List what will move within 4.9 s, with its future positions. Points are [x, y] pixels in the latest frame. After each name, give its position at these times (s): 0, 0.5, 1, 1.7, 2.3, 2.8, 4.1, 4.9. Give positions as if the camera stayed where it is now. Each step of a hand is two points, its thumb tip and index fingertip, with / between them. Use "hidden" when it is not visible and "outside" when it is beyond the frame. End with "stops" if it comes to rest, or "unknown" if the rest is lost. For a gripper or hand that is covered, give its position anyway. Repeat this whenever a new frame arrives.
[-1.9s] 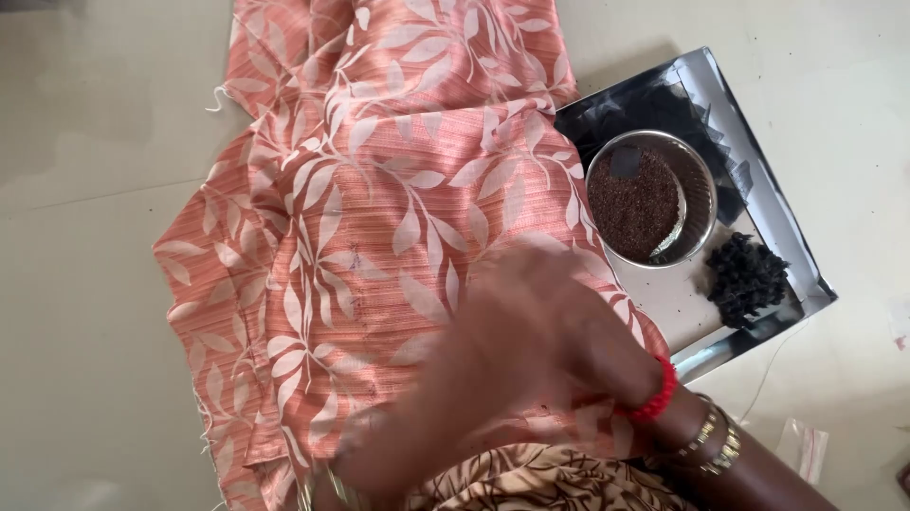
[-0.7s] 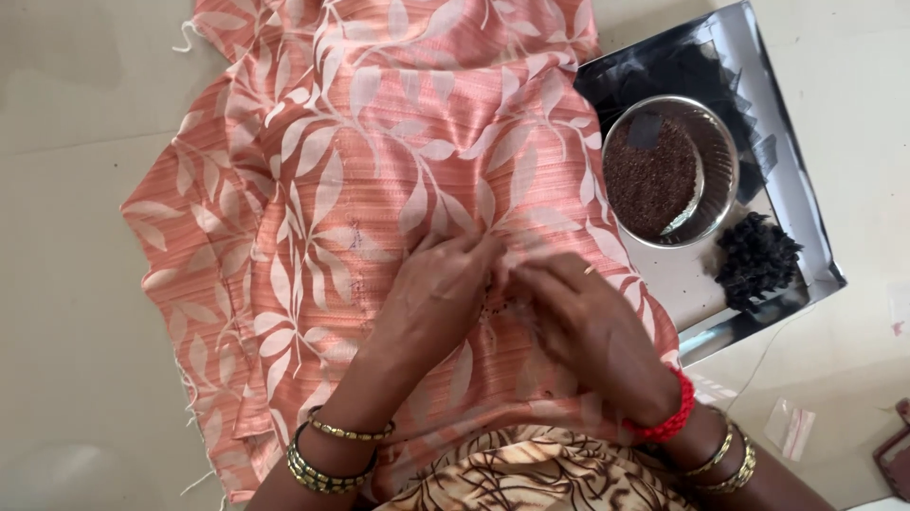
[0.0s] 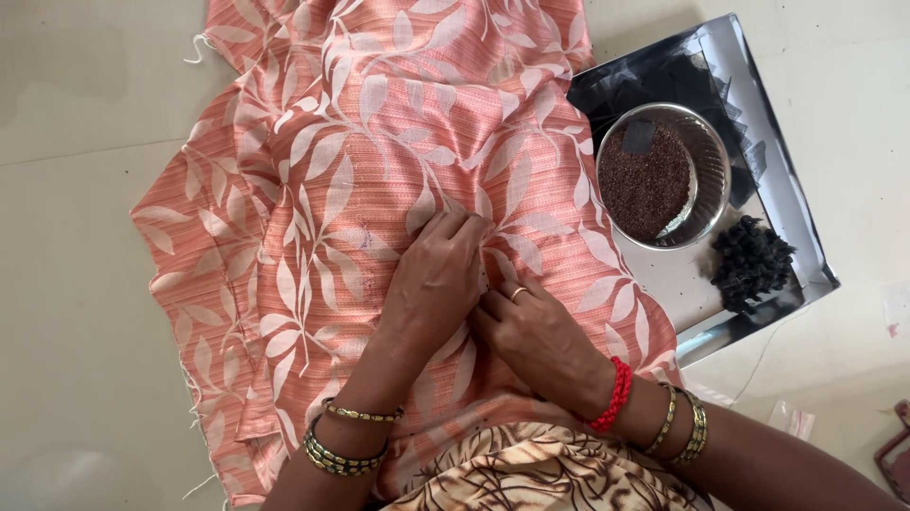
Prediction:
left hand: [476, 246]/[484, 225] [480, 242]/[486, 227] [469, 245]/[487, 187] [469, 256]/[490, 191] [475, 252]/[491, 205] [477, 262]/[486, 238] [478, 319]/[478, 314] [690, 174]/[684, 168]
right hand: [495, 333]/[476, 307] [605, 247]/[596, 233] [609, 233]/[594, 199] [497, 326]/[481, 300] [496, 339]/[486, 317] [704, 167]/[704, 163] [601, 320]/[598, 300] [705, 184]/[705, 173]

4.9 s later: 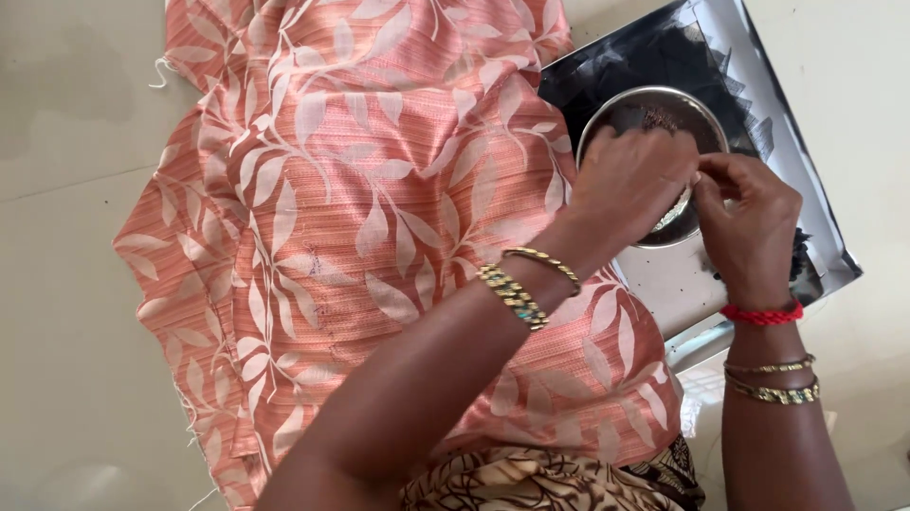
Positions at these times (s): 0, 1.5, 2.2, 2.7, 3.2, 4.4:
small black fabric square: [626, 121] [626, 121] [643, 135] [660, 160] [632, 169] [626, 178]
left hand: [672, 166]/[667, 159] [812, 446]/[825, 427] [607, 160]/[613, 152] [607, 164]/[613, 162] [621, 165]/[615, 173] [610, 181]/[618, 181]
right hand: [691, 176]/[692, 164] [566, 256]/[580, 248] [625, 151]/[639, 131] [638, 159]/[639, 153] [635, 193]/[637, 169] [655, 197]/[649, 190]

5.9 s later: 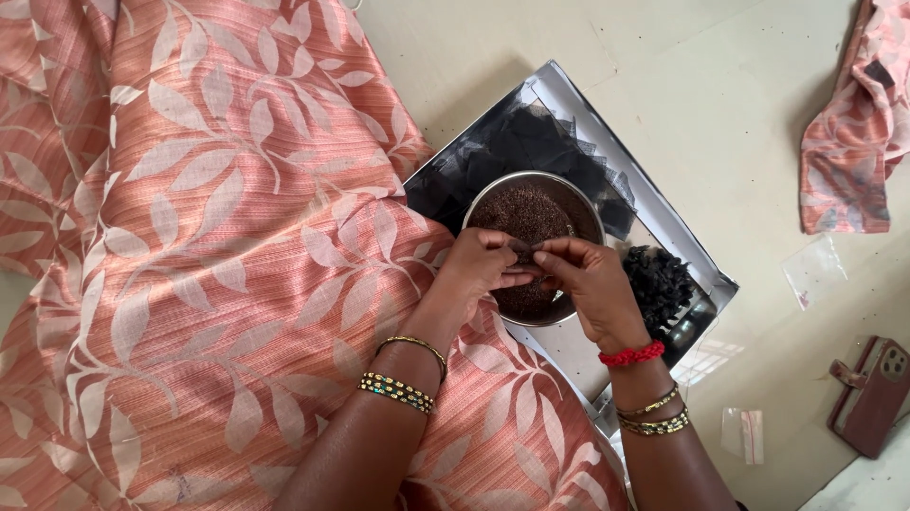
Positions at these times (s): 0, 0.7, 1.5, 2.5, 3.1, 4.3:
left hand: [514, 257]/[526, 254] [515, 254]/[520, 252] [515, 256]/[522, 250] [513, 260]/[518, 258] [517, 256]/[521, 251] [533, 252]/[535, 245]

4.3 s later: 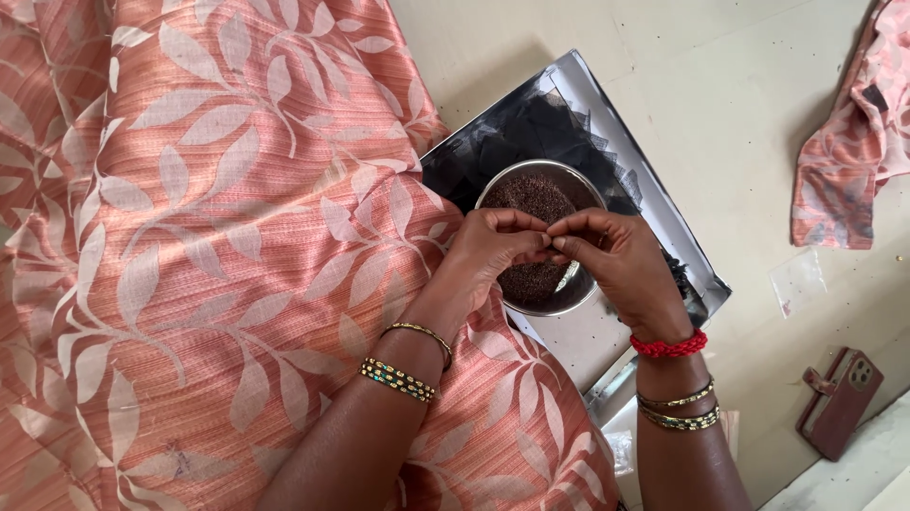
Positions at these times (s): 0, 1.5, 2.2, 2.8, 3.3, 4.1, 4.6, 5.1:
small black fabric square: [549, 241] [571, 228] [583, 249] [578, 248] [583, 253] [571, 244] [565, 247] [561, 234]
left hand: [545, 238]/[547, 232] [564, 230]/[569, 220] [578, 254]/[576, 242] [575, 238]/[581, 243] [582, 258]/[580, 251] [563, 245]/[569, 245] [564, 253]/[562, 244] [558, 239]/[562, 231]
right hand: [559, 243]/[550, 234] [581, 235]/[579, 226] [591, 253]/[586, 243] [592, 255]/[592, 238] [591, 261]/[588, 249] [584, 251]/[582, 241] [577, 248]/[572, 236] [570, 239]/[576, 224]

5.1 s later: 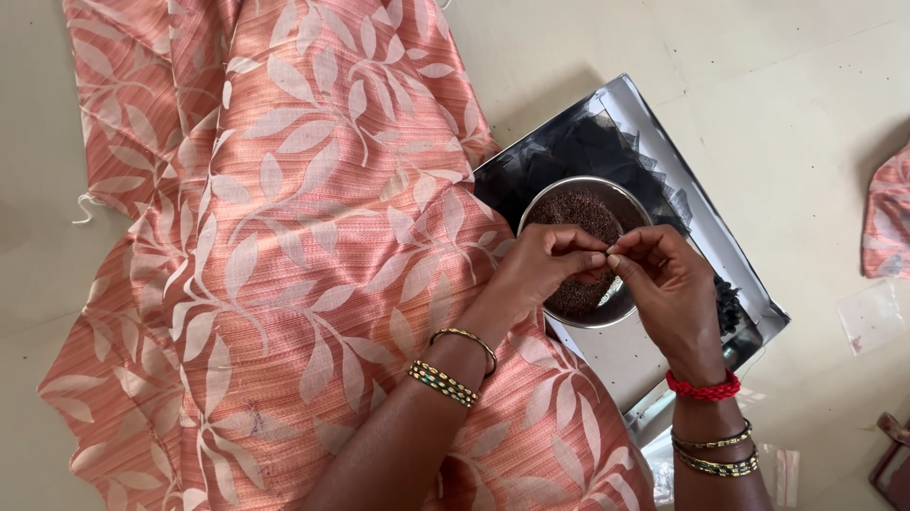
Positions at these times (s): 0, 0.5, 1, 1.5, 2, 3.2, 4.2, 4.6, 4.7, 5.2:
small black fabric square: [607, 254] [617, 255] [607, 254] [612, 255] [606, 262] [612, 286] hidden hidden hidden hidden
small black fabric square: hidden hidden hidden hidden hidden hidden [626, 140] [669, 158] [660, 164] [607, 194]
left hand: [604, 259]/[608, 251] [605, 256]/[608, 238] [601, 264]/[608, 248] [604, 255]/[607, 236] [603, 269]/[602, 257] [606, 290]/[607, 281] [584, 267]/[590, 262] [581, 260]/[589, 255] [579, 255]/[586, 252] [563, 195]/[575, 205]
right hand: [615, 259]/[622, 244] [623, 258]/[635, 241] [616, 257]/[632, 241] [622, 257]/[638, 243] [614, 262]/[629, 247] [633, 284]/[643, 271] [619, 148]/[630, 137] [672, 146]/[674, 138] [674, 152]/[679, 144] [636, 201]/[641, 187]

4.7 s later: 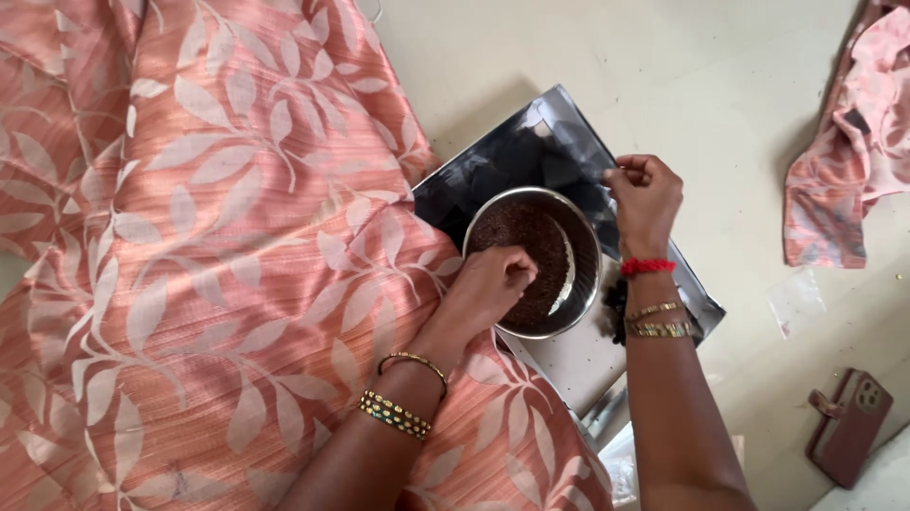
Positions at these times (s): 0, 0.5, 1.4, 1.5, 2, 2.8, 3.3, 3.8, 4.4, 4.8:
small black fabric square: [603, 179] [552, 214] [510, 232] [512, 230] [516, 242] [529, 252] [532, 253] [529, 256] [534, 243] [532, 252]
left hand: [530, 274]/[536, 270] [509, 216]/[522, 225] [508, 228]/[509, 223] [508, 229]/[505, 222] [504, 233]/[518, 222] [519, 262]/[534, 243] [523, 262]/[539, 245] [524, 260]/[537, 242] [521, 254]/[528, 239] [522, 258]/[534, 256]
right hand: [615, 167]/[620, 159] [580, 220]/[584, 207] [557, 265]/[543, 256] [543, 271]/[537, 254] [534, 283]/[526, 269] [554, 259]/[539, 251] [556, 256]/[548, 246] [545, 280]/[541, 248] [549, 270]/[546, 255] [551, 263]/[549, 250]

